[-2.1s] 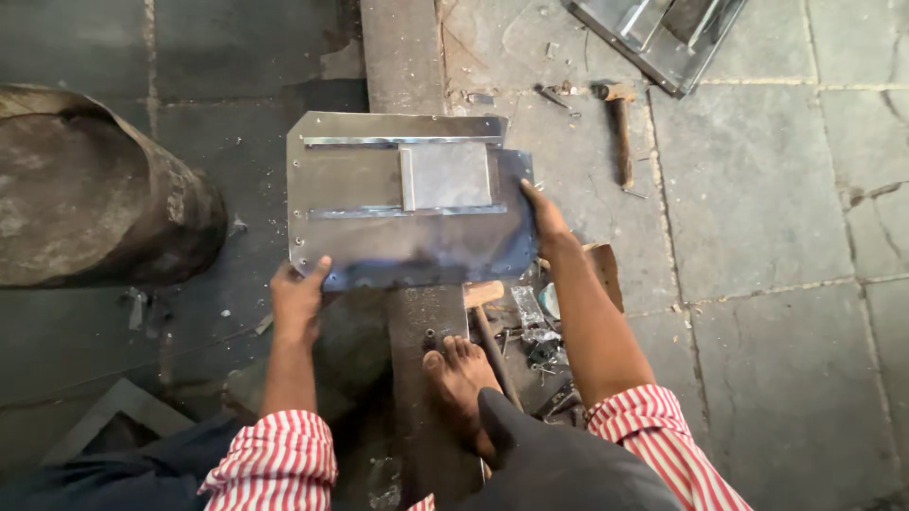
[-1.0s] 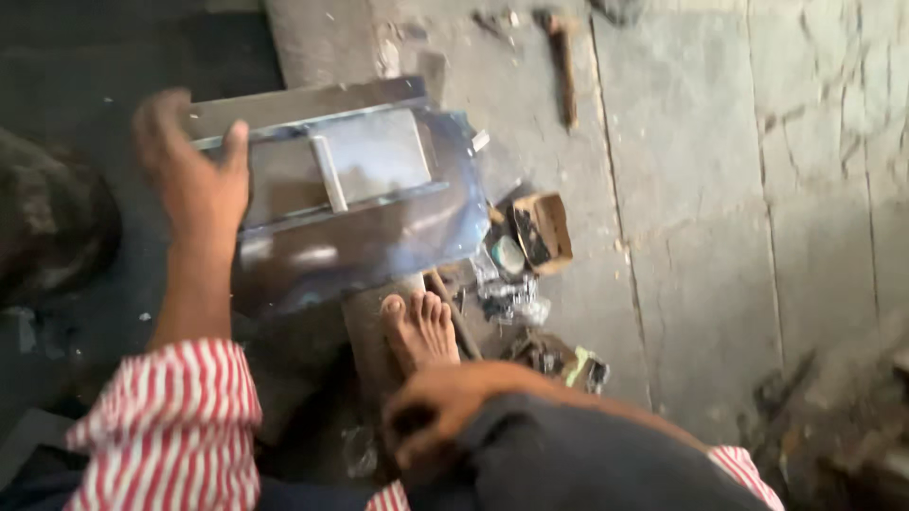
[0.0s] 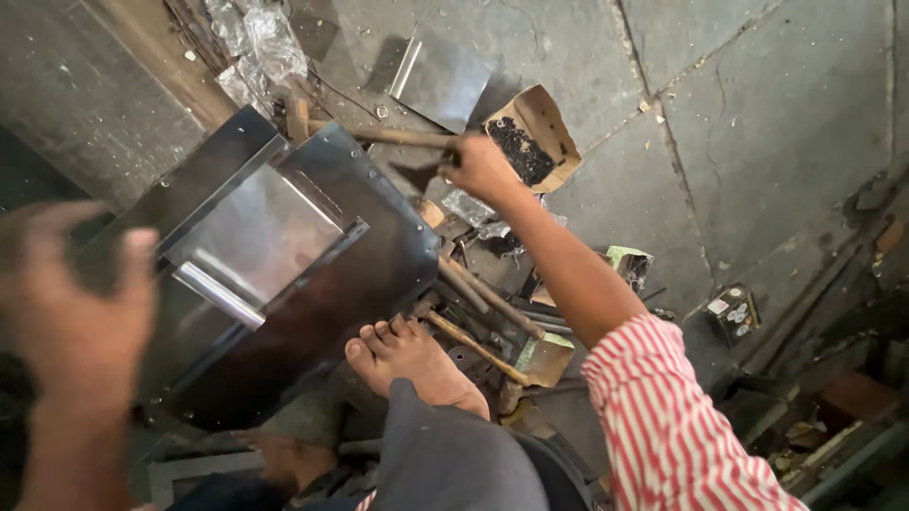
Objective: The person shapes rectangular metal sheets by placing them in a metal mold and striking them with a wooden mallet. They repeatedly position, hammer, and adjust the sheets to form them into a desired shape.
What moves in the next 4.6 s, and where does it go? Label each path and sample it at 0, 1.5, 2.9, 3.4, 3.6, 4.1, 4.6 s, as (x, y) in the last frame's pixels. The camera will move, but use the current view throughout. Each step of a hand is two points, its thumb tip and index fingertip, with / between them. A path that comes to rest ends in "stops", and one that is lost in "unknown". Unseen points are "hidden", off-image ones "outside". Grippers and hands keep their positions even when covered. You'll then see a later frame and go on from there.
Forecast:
metal sheet with rails and sliding shutter: (256, 270) (256, 270) (256, 270) (274, 293) (280, 312) (224, 343) (224, 343)
hammer with bamboo handle: (476, 348) (551, 266) (456, 75) (464, 216) (466, 210) (480, 200) (477, 207)
steel chisel: hidden (283, 204) (269, 192) (289, 195) (288, 208) (284, 208) (320, 233)
left hand: (163, 231)/(103, 206) (293, 216)/(282, 187) (279, 213)/(269, 178) (296, 205)/(283, 191) (304, 216)/(292, 200) (301, 224)/(283, 198) (308, 231)/(301, 205)
right hand: (445, 168)/(446, 153) (551, 293)/(552, 255) (458, 90)/(444, 28) (443, 260)/(467, 231) (447, 257)/(473, 233) (469, 245)/(477, 211) (462, 177)/(456, 151)

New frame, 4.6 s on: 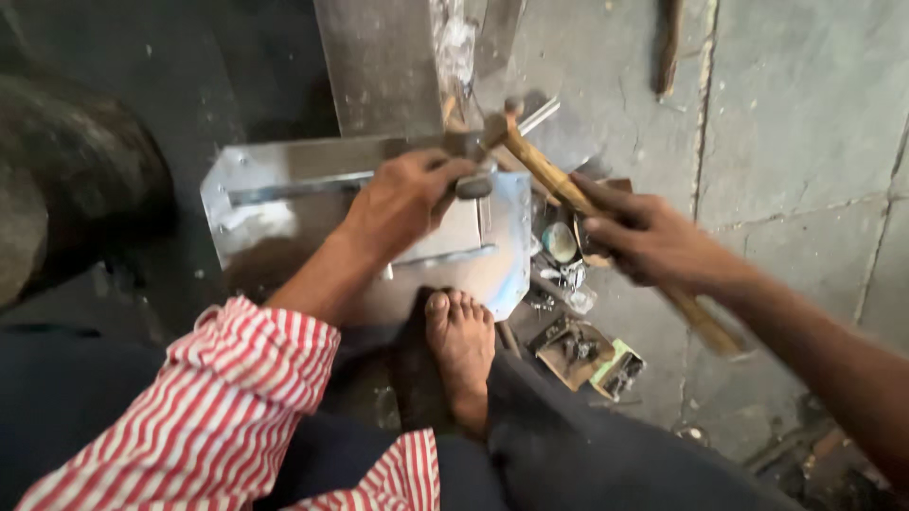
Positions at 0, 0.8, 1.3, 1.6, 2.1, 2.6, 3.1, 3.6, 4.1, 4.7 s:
hammer with bamboo handle: (604, 227) (649, 154) (778, 133) (670, 155) (732, 124) (659, 134) (556, 231) (635, 140) (599, 207) (592, 224)
steel chisel: (472, 186) (494, 180) (521, 235) (465, 183) (466, 183) (412, 186) (413, 208) (481, 166) (491, 206) (465, 185)
left hand: (461, 180)/(471, 155) (475, 180)/(493, 153) (498, 241)/(516, 215) (451, 188)/(468, 156) (449, 194)/(466, 167) (408, 193)/(421, 168) (409, 205)/(421, 175) (475, 178)/(484, 153) (469, 173)/(485, 154) (451, 184)/(466, 157)
right hand: (612, 195)/(606, 174) (645, 156)/(643, 101) (732, 121)/(723, 100) (677, 156)/(679, 100) (651, 137)/(651, 150) (634, 144)/(632, 96) (550, 225)/(533, 177) (605, 159)/(601, 98) (613, 189)/(599, 163) (592, 187)/(578, 142)

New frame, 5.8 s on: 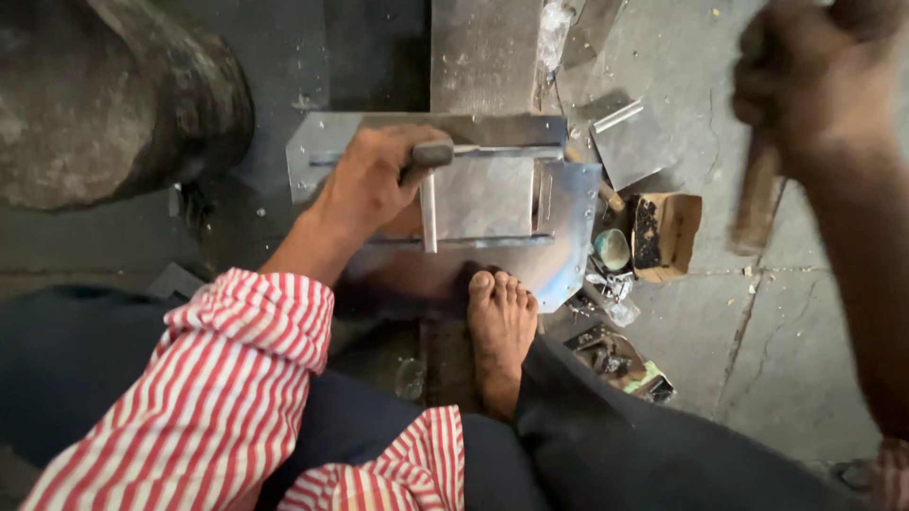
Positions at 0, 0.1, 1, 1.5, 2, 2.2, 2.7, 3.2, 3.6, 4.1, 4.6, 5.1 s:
metal sheet with rails and sliding shutter: (440, 213) (440, 213) (432, 179) (487, 112) (502, 90) (485, 29) (423, 22) (362, 15) outside hidden hidden hidden
hammer with bamboo handle: (774, 106) (666, 206) (641, 252) (526, 340) stops
left hand: (435, 168)/(444, 142) (435, 170)/(442, 142) (442, 179)/(417, 176) (422, 89)/(395, 85) (446, 154)/(413, 13) (364, 216)/(346, 161) (328, 185)/(326, 190) (247, 127)/(245, 94) outside (58, 227)/(56, 224) (311, 274)/(310, 244) (417, 338)/(419, 324)
right hand: (716, 58)/(723, 77) (644, 128)/(647, 112) (612, 260)/(646, 231) (604, 200)/(597, 185) (421, 217)/(441, 195) (385, 169)/(400, 141) (420, 96)/(431, 66) (385, 174)/(356, 141) (479, 158)/(474, 142) (551, 204)/(549, 193) (476, 277)/(470, 248) (474, 221)/(480, 201)

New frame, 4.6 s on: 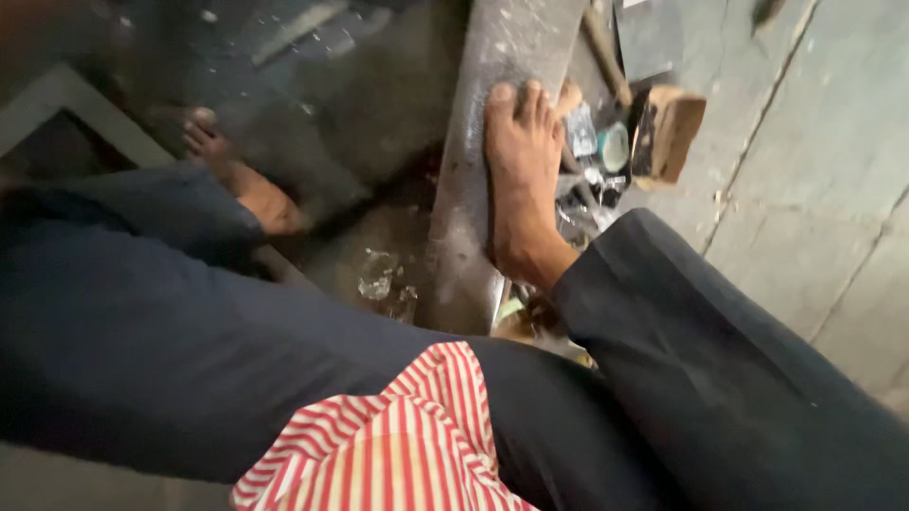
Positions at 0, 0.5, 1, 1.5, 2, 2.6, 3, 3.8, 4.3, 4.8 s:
left hand: (323, 60)/(321, 26) (421, 197)/(423, 183) (465, 153)/(464, 154) (462, 143)/(471, 126) (461, 135)/(464, 129) (494, 34)/(490, 10) (498, 135)/(499, 114) (409, 192)/(406, 194) (410, 183)/(407, 186) (497, 42)/(492, 41)
right hand: (508, 126)/(509, 88) (491, 88)/(496, 72) (493, 77)/(499, 66) (487, 170)/(495, 151) (484, 149)/(498, 145) (593, 108)/(579, 114) (519, 118)/(524, 109) (581, 82)/(583, 77) (591, 90)/(593, 86) (606, 63)/(605, 62)

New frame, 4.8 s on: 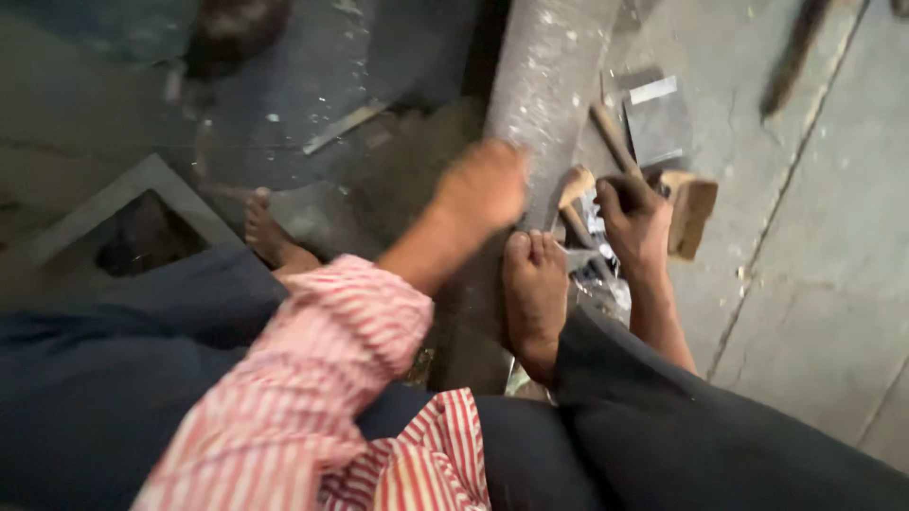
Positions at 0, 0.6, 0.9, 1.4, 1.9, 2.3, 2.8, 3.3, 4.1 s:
wooden mallet: (574, 213) (574, 213) (574, 213) (574, 213) (574, 213) (574, 213) (593, 233) (717, 191) (715, 24)
left hand: (502, 166)/(497, 162) (62, 320)/(44, 299) (243, 363)/(236, 352) (410, 269)/(406, 254) (587, 83)/(573, 34) outside outside outside (541, 8)/outside
right hand: (601, 184)/(600, 181) (548, 248)/(547, 241) (556, 267)/(550, 258) (572, 284)/(564, 276) (610, 257)/(617, 241) (589, 262)/(604, 239) (596, 272)/(608, 244) (659, 224)/(659, 234) (703, 122)/(679, 129)

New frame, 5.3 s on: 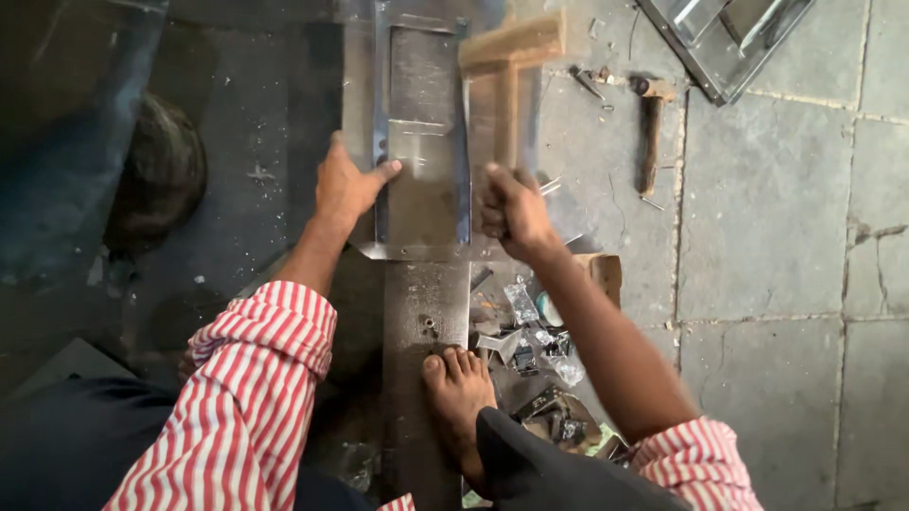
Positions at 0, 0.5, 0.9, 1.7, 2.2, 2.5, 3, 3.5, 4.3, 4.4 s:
wooden mallet: (508, 85) (555, 54) (510, 147) (535, 231) (558, 232) (565, 202) (541, 142) (498, 108) (483, 86) (505, 85)
metal sheet with rails and sliding shutter: (438, 125) (437, 121) (428, 125) (426, 125) (426, 122) (420, 123) (418, 119) (420, 121) (431, 121) (428, 124)
left hand: (398, 165)/(339, 132) (397, 166)/(331, 134) (394, 163)/(327, 134) (391, 156)/(325, 133) (390, 157)/(323, 136) (388, 155)/(320, 134) (387, 154)/(322, 132) (390, 156)/(321, 132) (393, 162)/(327, 136) (391, 163)/(328, 138)
right hand: (523, 146)/(519, 161) (512, 107)/(517, 127) (521, 226)/(523, 240) (523, 309)/(529, 318) (502, 334)/(513, 321) (504, 310)/(512, 295) (487, 268)/(493, 249) (484, 227)/(495, 228) (478, 164)/(491, 168) (477, 151)/(490, 155)

